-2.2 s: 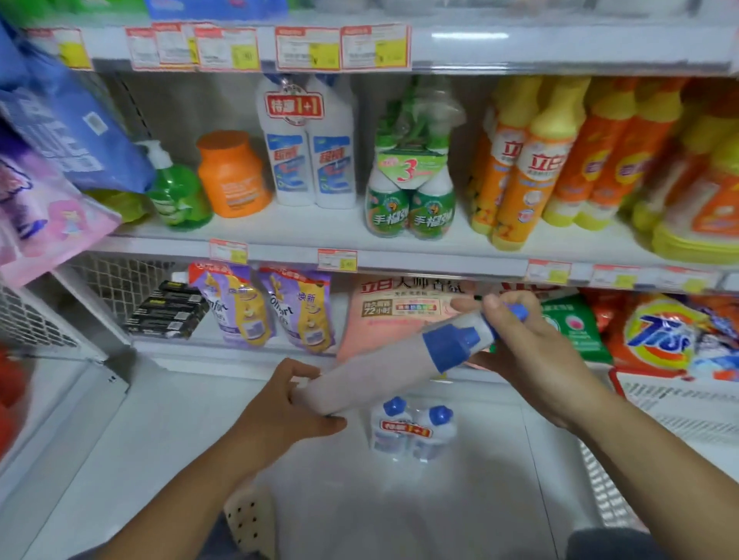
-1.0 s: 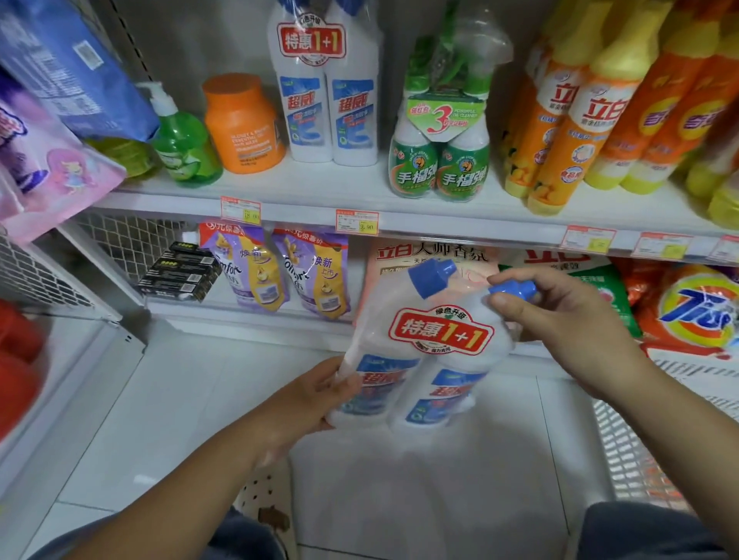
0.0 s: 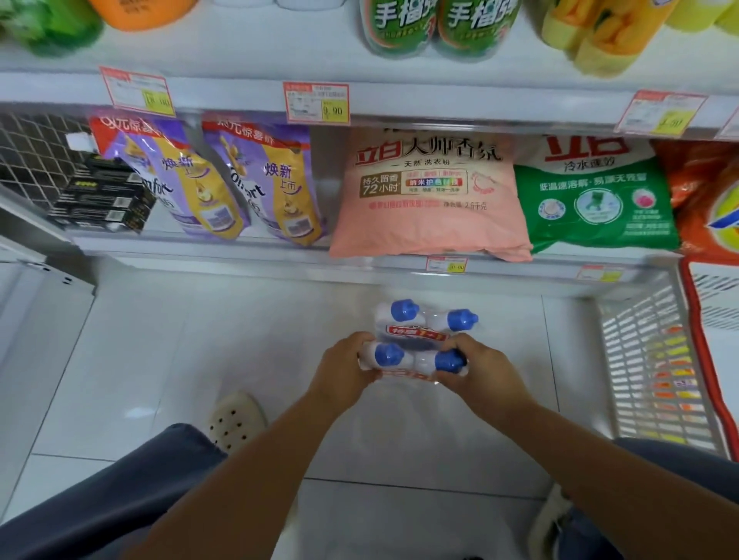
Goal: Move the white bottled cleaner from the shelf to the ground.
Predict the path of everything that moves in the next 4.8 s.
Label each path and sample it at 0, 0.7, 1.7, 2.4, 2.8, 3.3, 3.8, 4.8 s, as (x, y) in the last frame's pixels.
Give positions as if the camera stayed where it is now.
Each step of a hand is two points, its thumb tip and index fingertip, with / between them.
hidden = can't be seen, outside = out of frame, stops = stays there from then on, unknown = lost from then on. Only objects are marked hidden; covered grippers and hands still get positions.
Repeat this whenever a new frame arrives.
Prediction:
white cleaner twin pack with blue caps: (277, 3) (277, 3) outside (425, 205) (442, 244) (434, 277) (409, 266) (411, 401)
left hand: (387, 373)/(378, 346) (237, 93)/(201, 28) (176, 89)/(91, 13) (353, 304)/(318, 255) (363, 331)/(337, 265) (350, 360)/(317, 251) (287, 358)/(310, 281) (372, 417)/(374, 385)
right hand: (434, 370)/(441, 355) outside outside outside/(569, 97) (676, 153)/(565, 160) (631, 212)/(583, 149) (550, 217)/(529, 165) (432, 417)/(447, 399)

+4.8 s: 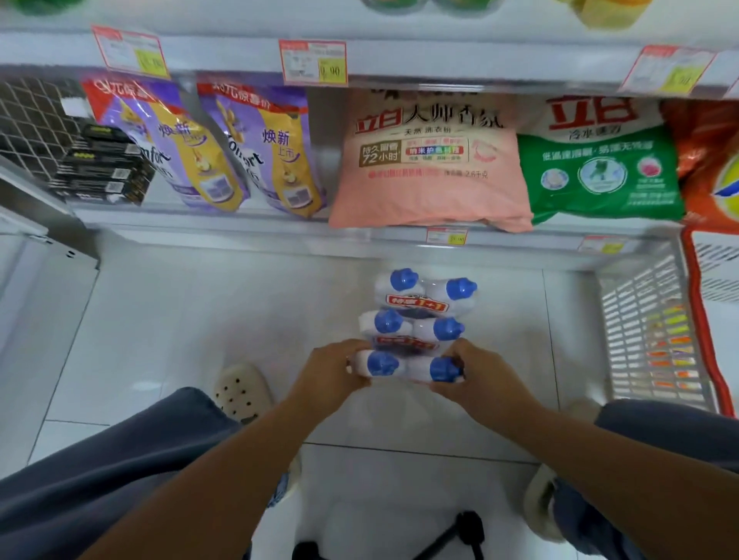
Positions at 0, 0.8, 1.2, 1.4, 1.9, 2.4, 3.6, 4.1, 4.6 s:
white cleaner twin pack with blue caps: (409, 366) hidden hidden hidden hidden (381, 375) stops
white cleaner twin pack with blue caps: outside outside outside outside outside outside (386, 204) (332, 158) outside
left hand: (371, 383)/(373, 353) (227, 69)/(186, 9) (231, 51)/(212, 24) (227, 46)/(214, 22) (193, 30)/outside (172, 161)/(191, 83) (291, 296)/(272, 181) (260, 278)/(275, 238) outside
right hand: (429, 382)/(444, 365) outside outside outside outside outside (588, 134)/(596, 89) (372, 204)/(416, 77) outside

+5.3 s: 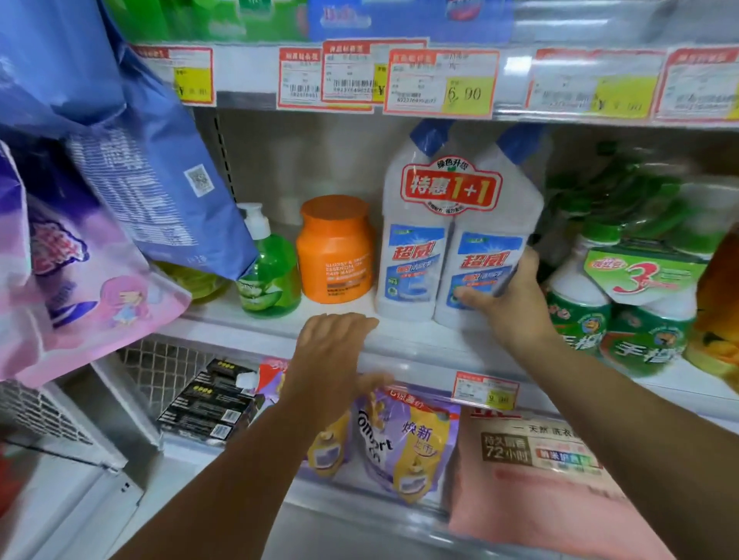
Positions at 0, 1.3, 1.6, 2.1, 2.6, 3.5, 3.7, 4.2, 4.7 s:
white cleaner twin pack with blue caps: outside outside outside outside outside (451, 237) (449, 231) (452, 214) (450, 216)
white cleaner twin pack with blue caps: (455, 225) (475, 263) (475, 263) (475, 263) (475, 263) hidden hidden hidden hidden
left hand: (395, 375)/(371, 324) outside outside outside outside (411, 305)/(391, 251) (393, 362)/(369, 305) (388, 360)/(370, 314) (387, 363)/(369, 305)
right hand: (461, 293)/(495, 252) outside outside outside outside (455, 301)/(497, 260) (452, 300)/(494, 260) (455, 279)/(489, 242) (454, 293)/(488, 255)

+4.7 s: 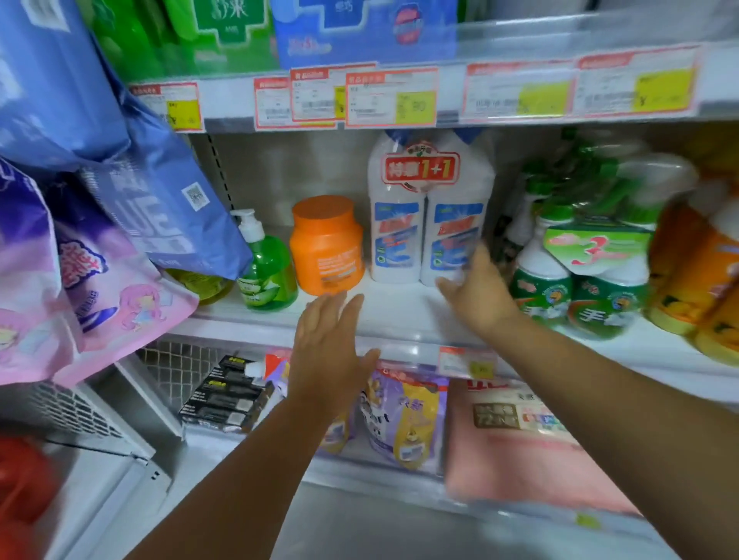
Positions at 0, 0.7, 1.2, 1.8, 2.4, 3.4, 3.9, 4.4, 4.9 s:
white cleaner twin pack with blue caps: outside outside outside outside outside outside outside outside (529, 539)
white cleaner twin pack with blue caps: hidden outside outside (495, 438) (428, 234) (428, 212) (430, 248) stops
white cleaner twin pack with blue caps: (428, 208) (427, 229) (427, 229) (427, 229) (427, 229) hidden hidden hidden hidden
left hand: (380, 346)/(360, 295) outside outside (459, 517)/(434, 442) (389, 274)/(371, 240) (384, 342)/(357, 294) outside/(506, 547) outside outside/(449, 490)
right hand: (436, 278)/(467, 241) outside outside (546, 527)/(569, 445) (450, 281)/(474, 257) (439, 283)/(481, 244) outside outside outside/(604, 489)

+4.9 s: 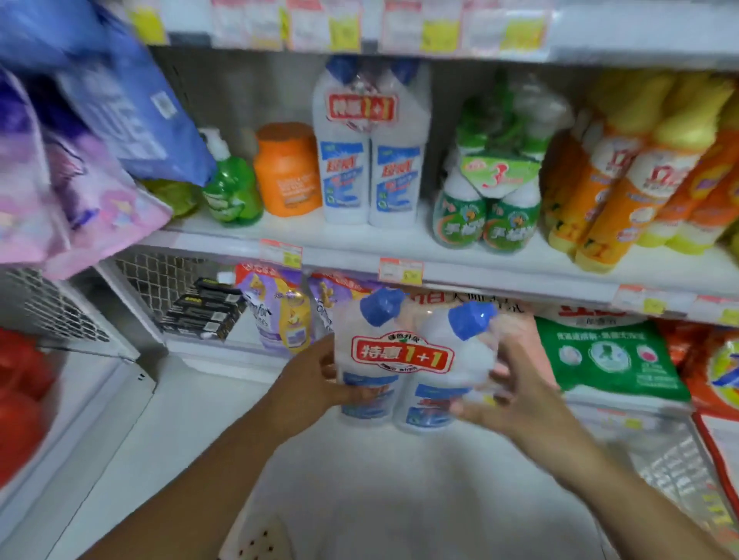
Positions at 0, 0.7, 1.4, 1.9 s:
white cleaner twin pack with blue caps: (413, 363) (369, 162) (370, 150) (365, 150)
left hand: (379, 391)/(368, 345) (336, 204)/(322, 169) (351, 192)/(335, 157) (345, 193)/(331, 166)
right hand: (441, 413)/(467, 333) (387, 198)/(409, 161) (385, 200)/(419, 167) (380, 199)/(414, 170)

